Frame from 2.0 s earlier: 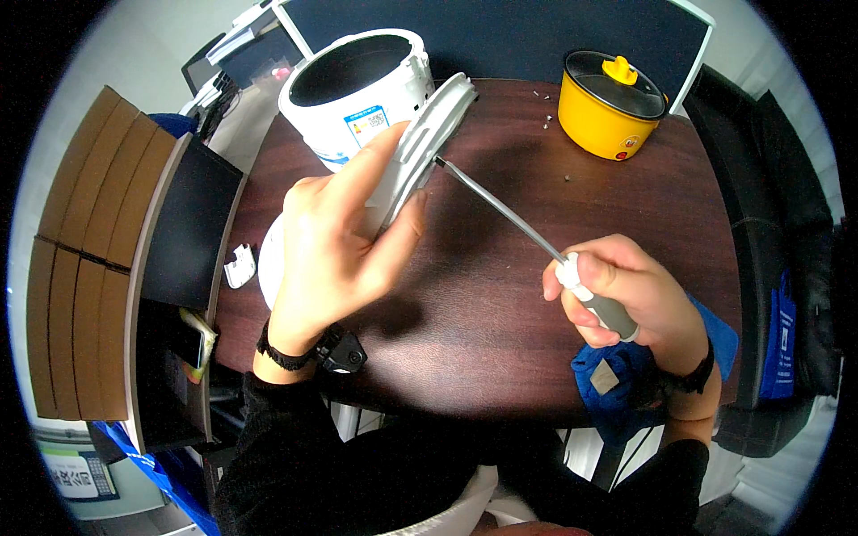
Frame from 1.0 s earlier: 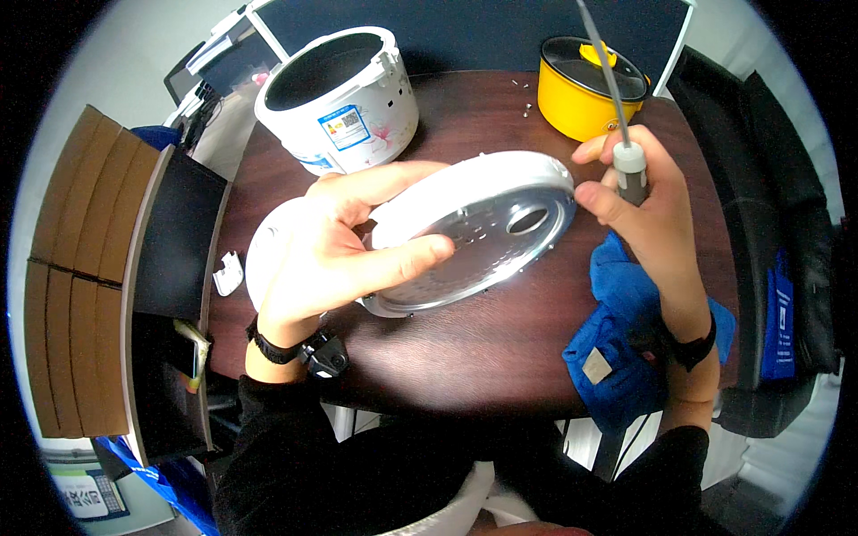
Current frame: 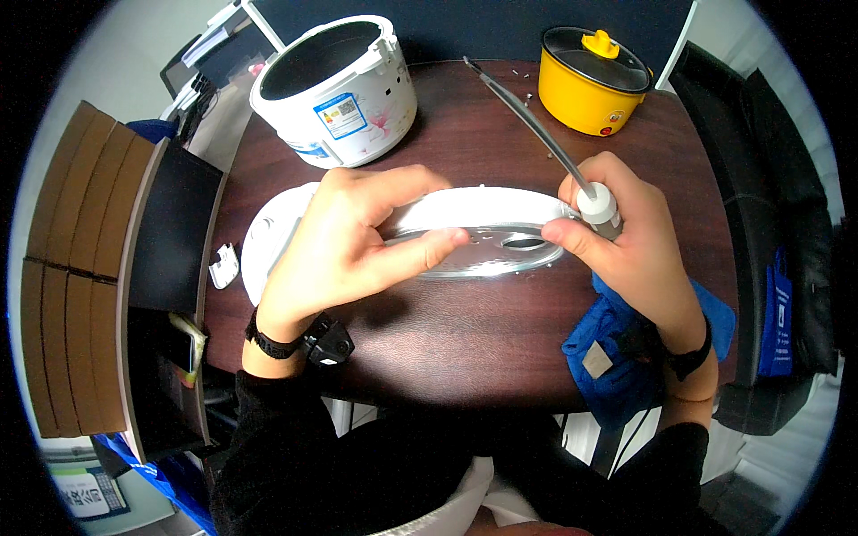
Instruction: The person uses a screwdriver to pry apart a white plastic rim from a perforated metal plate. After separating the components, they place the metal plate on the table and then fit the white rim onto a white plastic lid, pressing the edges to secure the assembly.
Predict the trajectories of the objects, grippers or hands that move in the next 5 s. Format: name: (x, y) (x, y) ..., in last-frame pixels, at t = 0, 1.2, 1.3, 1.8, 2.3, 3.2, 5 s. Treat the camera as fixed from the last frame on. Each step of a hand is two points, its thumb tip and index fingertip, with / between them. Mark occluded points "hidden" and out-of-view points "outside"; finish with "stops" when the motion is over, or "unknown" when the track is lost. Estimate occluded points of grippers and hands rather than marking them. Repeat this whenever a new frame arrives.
dimpled metal inner lid plate with white rim: (479, 236) (484, 206) (489, 198) (465, 193) (438, 185) (424, 177) (422, 133)
screwdriver with gray and white handle: (570, 169) (577, 147) (583, 138) (605, 132) (579, 194) (543, 216) (551, 211)
left hand: (455, 244)/(435, 213) (428, 218)/(423, 152) (419, 211)/(419, 156) (427, 192)/(425, 167) (438, 181)/(412, 141) (430, 166)/(399, 127) (422, 169)/(394, 129)
right hand: (540, 233)/(570, 196) (566, 192)/(582, 173) (578, 184)/(590, 169) (609, 170)/(618, 163) (610, 244)/(600, 209) (562, 241)/(549, 251) (570, 237)/(561, 246)

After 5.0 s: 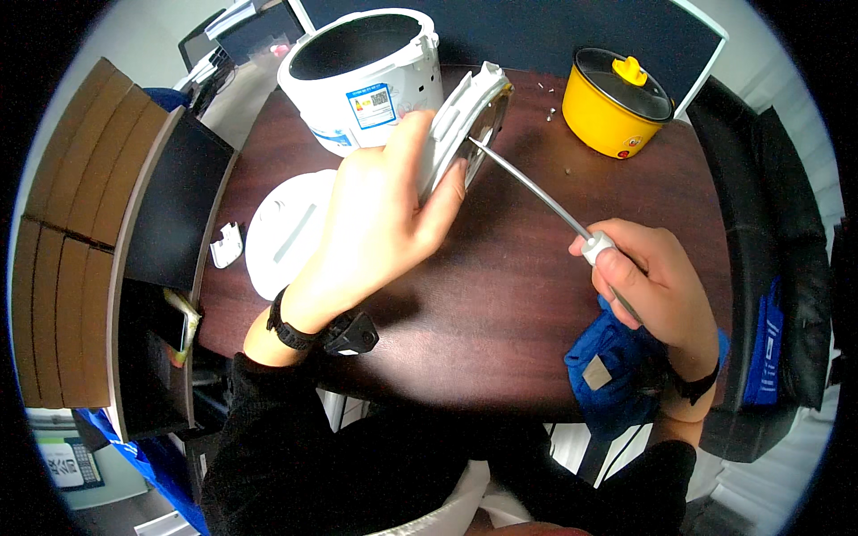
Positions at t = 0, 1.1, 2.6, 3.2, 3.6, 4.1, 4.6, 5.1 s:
dimpled metal inner lid plate with white rim: (464, 134) (445, 204) (488, 151) (501, 127) (500, 118) (521, 195) (507, 183) (481, 174)
screwdriver with gray and white handle: (576, 226) (605, 166) (593, 155) (603, 138) (597, 137) (583, 170) (610, 181) (603, 210)
left hand: (460, 169)/(437, 126) (447, 193)/(462, 125) (421, 132)/(412, 73) (434, 128)/(421, 89) (410, 124)/(401, 92) (464, 231)/(461, 159) (484, 198)/(488, 152) (458, 180)/(469, 120)
right hand: (593, 253)/(581, 261) (610, 210)/(616, 193) (569, 182)/(560, 170) (569, 169)/(578, 147) (575, 173)/(590, 138) (583, 218)/(595, 172) (611, 233)/(628, 188) (605, 250)/(623, 214)

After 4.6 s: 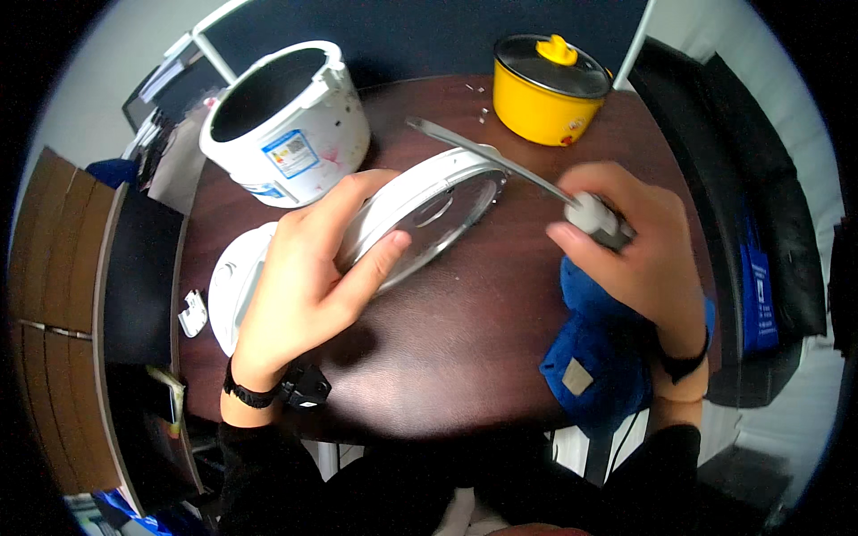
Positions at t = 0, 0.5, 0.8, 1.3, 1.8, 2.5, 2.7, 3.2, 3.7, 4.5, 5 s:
dimpled metal inner lid plate with white rim: (426, 217) (404, 213) (404, 215) (390, 220) (391, 223) (386, 225) (386, 211) (382, 181) (378, 183) (436, 186) (450, 216)
screwdriver with gray and white handle: (543, 185) (539, 215) (528, 219) (495, 243) (490, 242) (484, 242) (484, 249) (484, 260) (574, 151) (595, 136) (595, 137)
left hand: (404, 239)/(400, 187) (373, 226)/(376, 156) (386, 227)/(370, 194) (374, 220)/(376, 169) (391, 220)/(384, 163) (379, 220)/(378, 187) (374, 227)/(371, 183) (369, 239)/(356, 166) (355, 211)/(344, 130) (343, 246)/(349, 152) (412, 243)/(385, 202)
right hand: (554, 242)/(564, 189) (554, 259)/(566, 216) (545, 263)/(558, 223) (507, 275)/(510, 273) (503, 260)/(485, 267) (495, 274)/(493, 268) (497, 285)/(493, 274) (496, 313)/(492, 283) (558, 190)/(550, 177) (562, 140)/(560, 147) (521, 205)/(578, 156)

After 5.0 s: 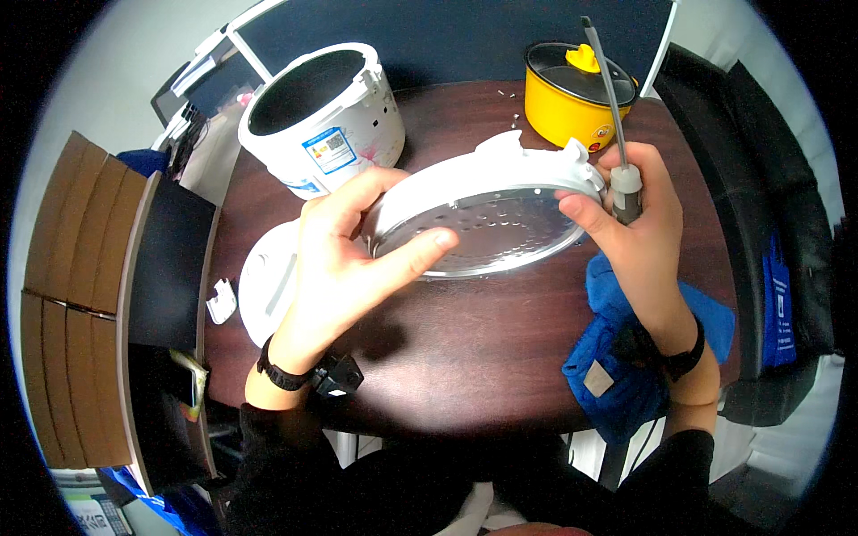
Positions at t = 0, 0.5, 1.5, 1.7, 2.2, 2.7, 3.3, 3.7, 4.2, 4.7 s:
dimpled metal inner lid plate with white rim: (483, 214) (490, 223) (453, 188) (434, 196) (452, 244) (507, 241) stops
screwdriver with gray and white handle: (621, 141) (603, 148) (581, 163) (601, 192) (590, 215) (575, 208) stops
white plastic outer cooker lid: (275, 281) (275, 281) (275, 281) (275, 281) (275, 281) (275, 281) (291, 298) (310, 293) (419, 297) (466, 273)
left hand: (449, 236)/(424, 197) (463, 235)/(437, 217) (409, 182)/(404, 167) (386, 179)/(388, 168) (386, 218)/(375, 203) (427, 288)/(422, 259) (296, 259)/(278, 232) (294, 277)/(282, 261) (376, 275)/(375, 247) (412, 255)/(442, 230)
right hand: (552, 205)/(605, 159) (540, 225)/(591, 168) (584, 186)/(590, 161) (602, 203)/(603, 189) (596, 215)/(590, 206) (624, 195)/(618, 190) (626, 198)/(619, 198) (624, 198)/(618, 199) (619, 197)/(614, 201) (616, 199)/(611, 204)

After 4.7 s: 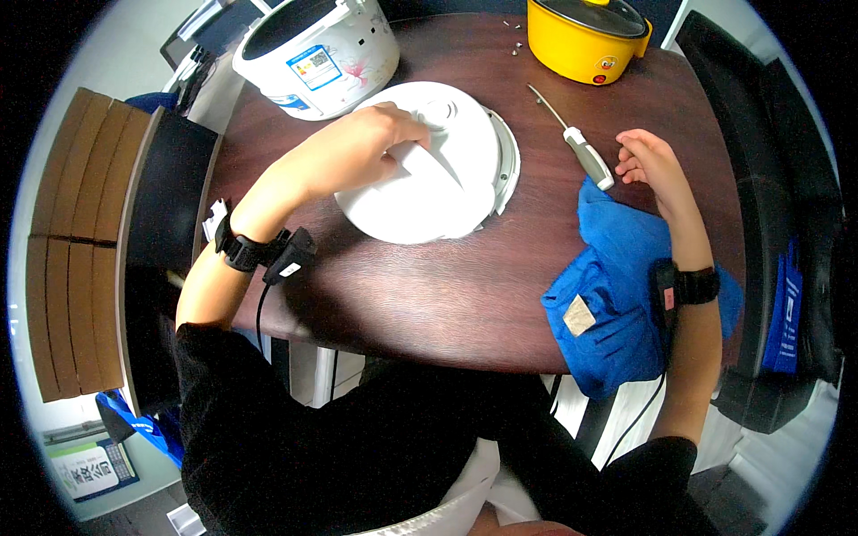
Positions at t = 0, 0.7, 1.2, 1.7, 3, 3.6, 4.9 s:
white plastic outer cooker lid: (418, 163) (434, 158) (435, 159) (433, 156) (441, 152) (438, 156) (441, 163)
left hand: (390, 164)/(422, 142) (403, 152)/(444, 137) (403, 151)/(442, 136) (395, 146)/(437, 131) (427, 112)/(404, 81) (409, 167)/(440, 110) (410, 246)/(423, 150)

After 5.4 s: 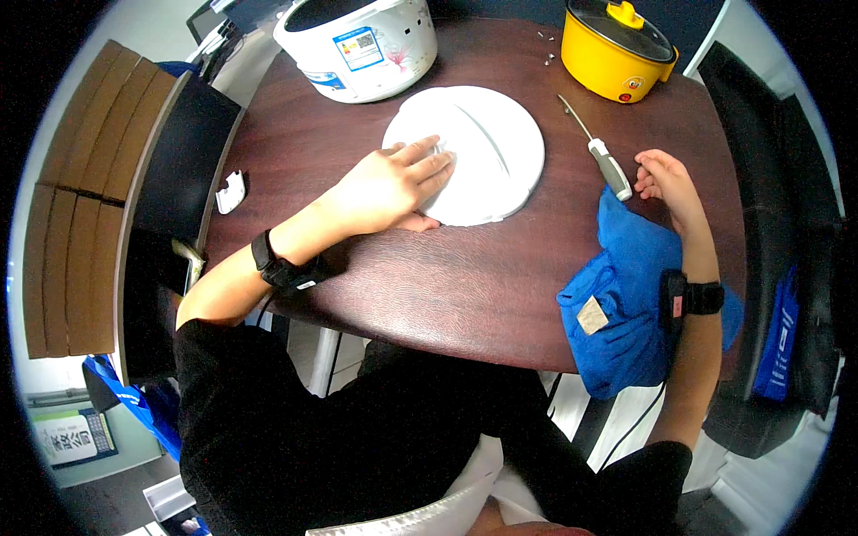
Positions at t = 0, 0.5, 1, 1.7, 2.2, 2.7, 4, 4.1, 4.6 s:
dimpled metal inner lid plate with white rim: hidden hidden (400, 65) (410, 74) (405, 73) (387, 79) stops
white plastic outer cooker lid: (464, 154) (443, 131) (387, 28) (397, 16) (398, 12) (383, 25) stops
left hand: (424, 224)/(451, 164) (418, 174)/(412, 120) (348, 62)/(344, 38) (354, 44)/(359, 32) (346, 45)/(354, 34) (355, 53)/(350, 36) stops
right hand: (640, 155)/(634, 160) (644, 145)/(637, 150) (474, 6)/outside (444, 18)/(460, 17) (427, 26)/(445, 19) (402, 44)/(423, 27) (395, 47)/(418, 31) stops

